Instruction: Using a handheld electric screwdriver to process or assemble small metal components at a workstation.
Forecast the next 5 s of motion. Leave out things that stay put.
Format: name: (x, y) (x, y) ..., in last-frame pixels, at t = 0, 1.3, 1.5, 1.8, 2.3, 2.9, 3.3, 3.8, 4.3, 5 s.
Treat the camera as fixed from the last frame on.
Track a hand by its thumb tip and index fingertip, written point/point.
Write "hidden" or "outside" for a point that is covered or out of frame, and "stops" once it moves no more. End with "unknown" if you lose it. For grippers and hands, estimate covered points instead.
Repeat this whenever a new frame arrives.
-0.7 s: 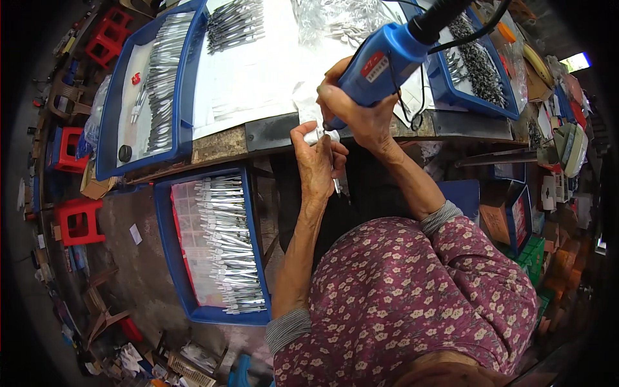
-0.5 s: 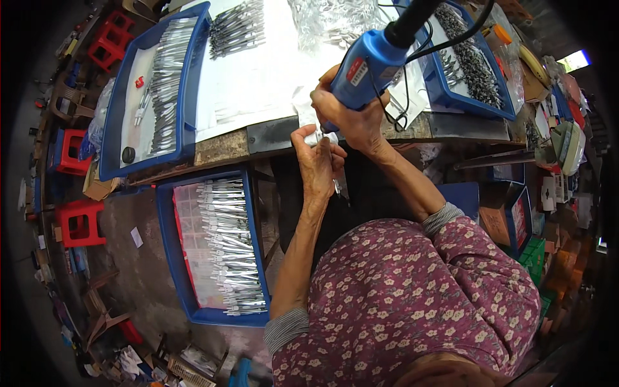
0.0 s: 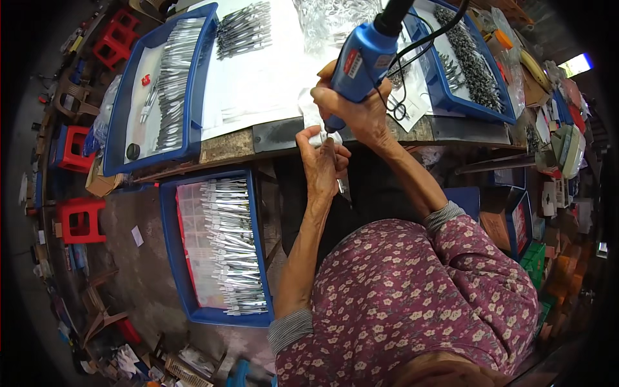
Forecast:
blue electric screwdriver: (365, 63) (359, 67) (352, 67) (369, 61) (377, 57) (383, 70) (374, 91) (382, 104) (378, 115) (385, 69)
metal drawing compass with white head: (331, 153) (331, 153) (332, 154) (331, 152) (269, 208) hidden hidden hidden hidden hidden
left hand: (328, 133)/(321, 131) (328, 132)/(321, 130) (329, 132)/(321, 129) (329, 133)/(322, 130) (265, 203)/(263, 199) (221, 259)/(217, 261) (214, 206)/(207, 199) (251, 19)/(254, 12) (250, 16)/(254, 10) (288, 105)/(280, 97)
right hand: (317, 92)/(320, 77) (312, 94)/(315, 86) (305, 100)/(307, 87) (314, 92)/(319, 78) (324, 84)/(325, 73) (330, 89)/(333, 77) (326, 102)/(329, 100) (331, 112)/(340, 100) (327, 117)/(340, 97) (335, 85)/(342, 71)

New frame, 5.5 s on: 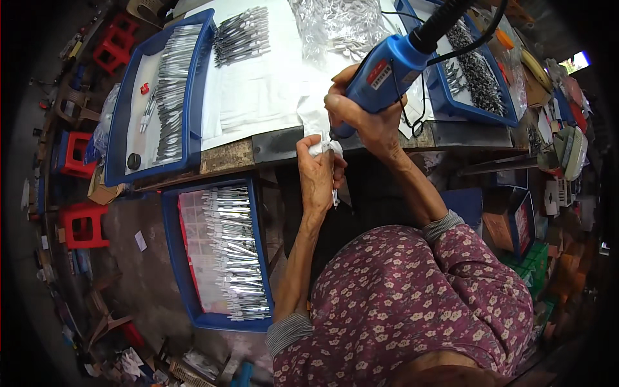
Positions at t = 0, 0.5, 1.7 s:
blue electric screwdriver: (387, 74) (384, 76) (367, 74)
right hand: (332, 99)/(336, 82) (328, 104)/(331, 86) (314, 108)/(316, 91)

